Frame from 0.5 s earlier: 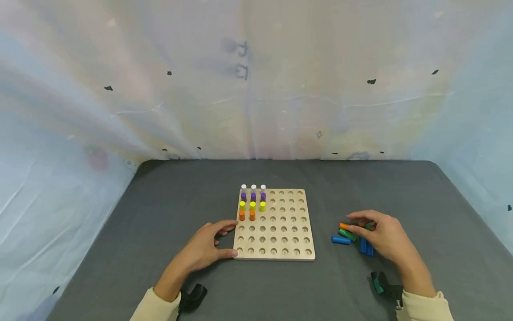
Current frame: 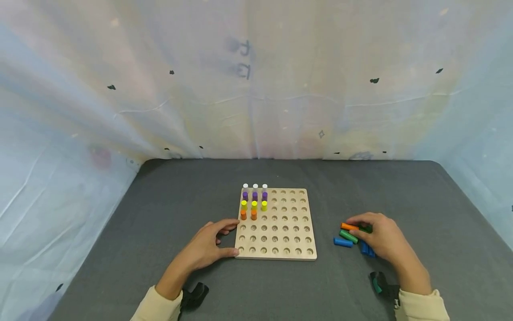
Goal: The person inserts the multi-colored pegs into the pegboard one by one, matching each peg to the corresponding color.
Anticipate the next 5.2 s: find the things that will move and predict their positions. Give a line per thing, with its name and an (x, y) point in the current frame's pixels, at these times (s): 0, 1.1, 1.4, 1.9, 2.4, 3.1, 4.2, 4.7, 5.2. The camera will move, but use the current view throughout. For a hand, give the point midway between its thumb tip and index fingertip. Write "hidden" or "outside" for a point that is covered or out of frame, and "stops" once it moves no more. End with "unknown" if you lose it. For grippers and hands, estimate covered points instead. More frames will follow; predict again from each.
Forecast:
orange peg: (350, 226) (351, 224) (352, 222) (353, 214) (350, 216) (305, 209) (265, 214) stops
right hand: (345, 230) (345, 228) (346, 225) (348, 217) (346, 219) (300, 212) (259, 219) (260, 219) (289, 223)

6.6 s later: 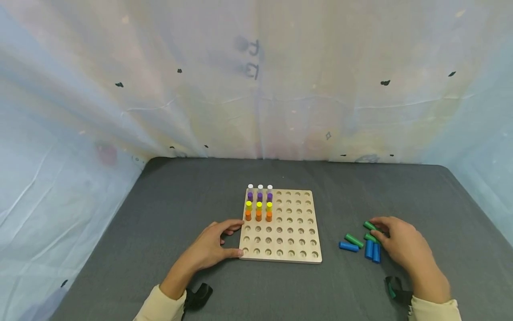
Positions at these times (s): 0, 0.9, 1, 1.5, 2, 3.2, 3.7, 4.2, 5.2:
green peg: (372, 227) (374, 226) (375, 224) (372, 222) (325, 214) (245, 221) (248, 224) stops
right hand: (368, 231) (371, 230) (372, 228) (365, 226) (320, 218) (240, 226) (243, 228) (243, 229) (355, 229)

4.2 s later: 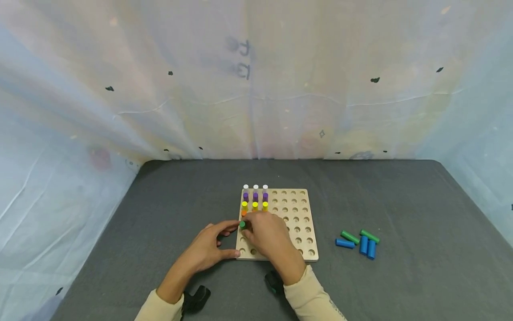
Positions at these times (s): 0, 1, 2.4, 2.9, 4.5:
green peg: (350, 237) (350, 237) (350, 234) (348, 232) (356, 218)
right hand: (238, 229) (349, 226) (344, 237) (343, 236) (348, 221)

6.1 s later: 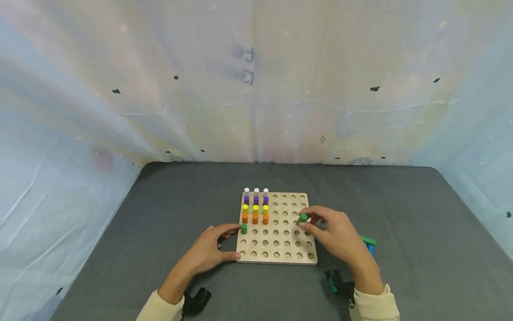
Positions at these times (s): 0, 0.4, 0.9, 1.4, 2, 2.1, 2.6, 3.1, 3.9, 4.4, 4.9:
green peg: (301, 219) (264, 221) (254, 227) stops
right hand: (296, 222) (258, 226) (249, 230) (248, 231) (255, 231) (261, 233) (314, 239) (346, 229) (362, 237) (359, 237) (356, 237)

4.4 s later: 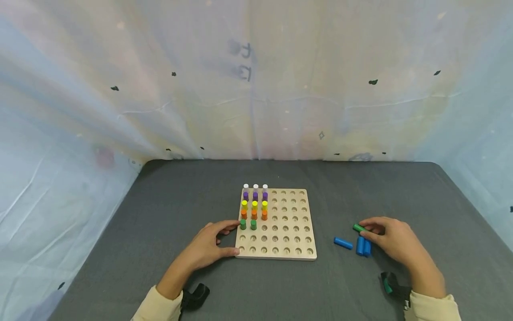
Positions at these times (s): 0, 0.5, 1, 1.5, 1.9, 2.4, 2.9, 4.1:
green peg: (361, 229) (359, 228) (359, 226) (363, 219) (362, 216) (360, 216) (317, 214) (266, 220)
right hand: (359, 232) (355, 233) (355, 230) (358, 222) (357, 220) (355, 220) (312, 218) (261, 225)

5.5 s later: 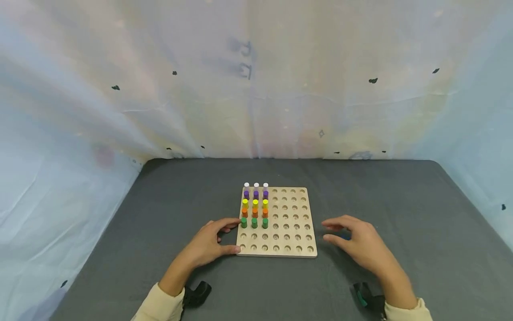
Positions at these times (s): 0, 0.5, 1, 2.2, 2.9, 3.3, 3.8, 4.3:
blue peg: (343, 240) (343, 240) (343, 239) (346, 228) (323, 221) (259, 222) (242, 231) (244, 232)
right hand: (320, 233) (336, 238) (338, 242) (342, 230) (315, 223) (254, 228) (238, 234) (239, 236)

